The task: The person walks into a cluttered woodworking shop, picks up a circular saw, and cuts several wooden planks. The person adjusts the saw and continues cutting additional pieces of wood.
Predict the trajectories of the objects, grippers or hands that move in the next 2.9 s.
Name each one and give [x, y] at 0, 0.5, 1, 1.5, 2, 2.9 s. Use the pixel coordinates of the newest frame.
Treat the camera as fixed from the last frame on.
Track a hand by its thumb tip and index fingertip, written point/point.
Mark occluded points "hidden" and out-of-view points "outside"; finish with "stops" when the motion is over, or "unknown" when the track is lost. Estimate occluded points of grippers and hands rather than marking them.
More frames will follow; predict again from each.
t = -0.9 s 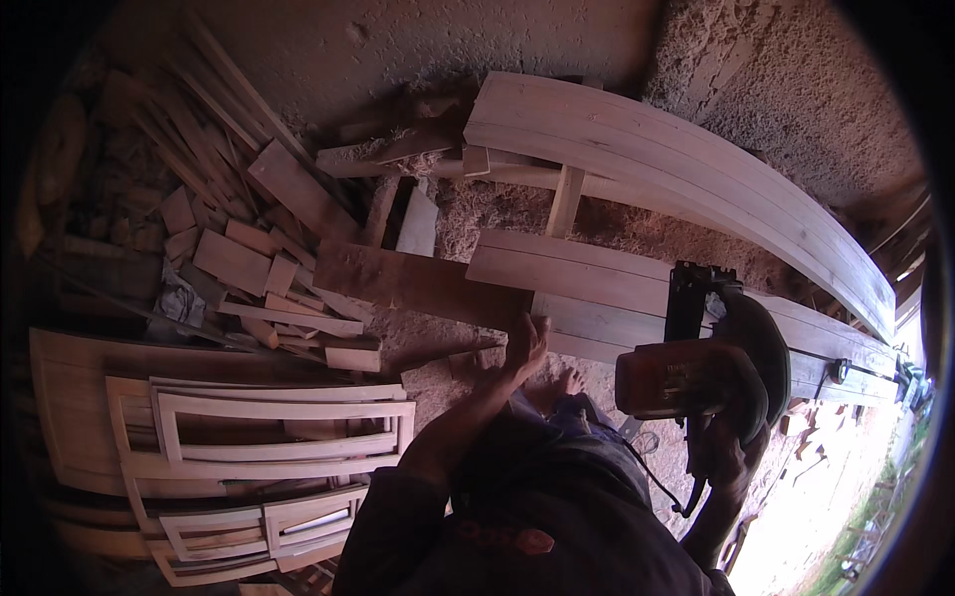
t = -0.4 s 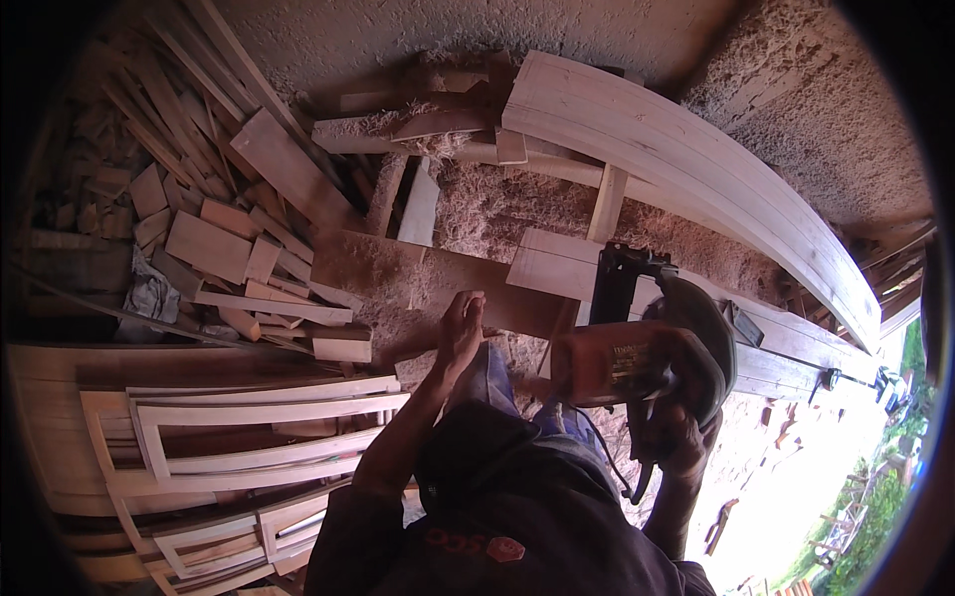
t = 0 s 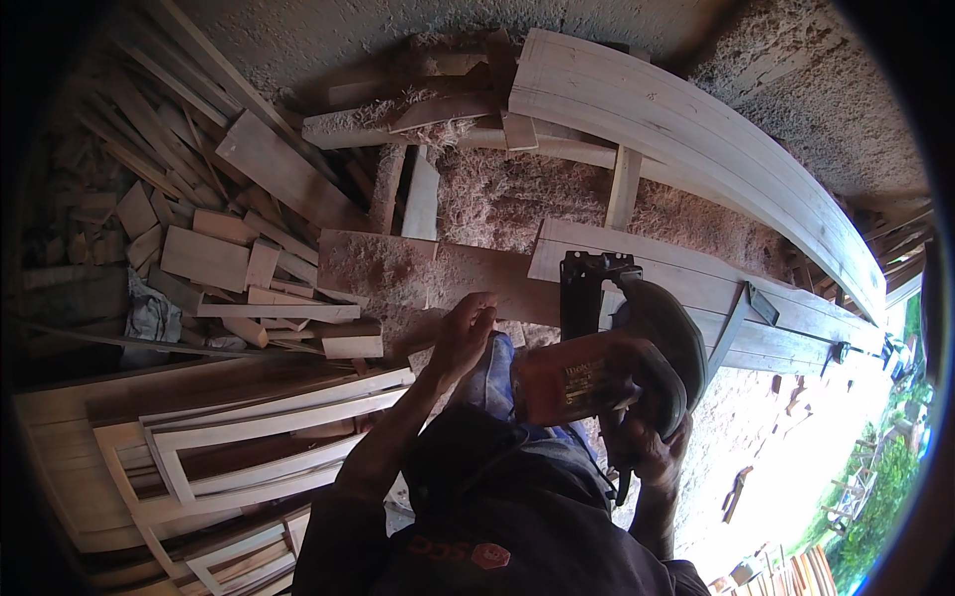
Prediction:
red and black circular saw: [616, 361] [650, 387] [586, 367] [559, 352] [555, 344] [559, 332]
left hand: [492, 309]/[492, 299] [501, 323]/[500, 314] [527, 434]/[499, 354] [526, 408]/[498, 325] [521, 414]/[490, 323] [533, 398]/[511, 302]
right hand: [639, 429]/[632, 415] [667, 447]/[656, 431] [615, 420]/[604, 410] [646, 381]/[587, 356] [649, 372]/[590, 351] [663, 363]/[599, 349]

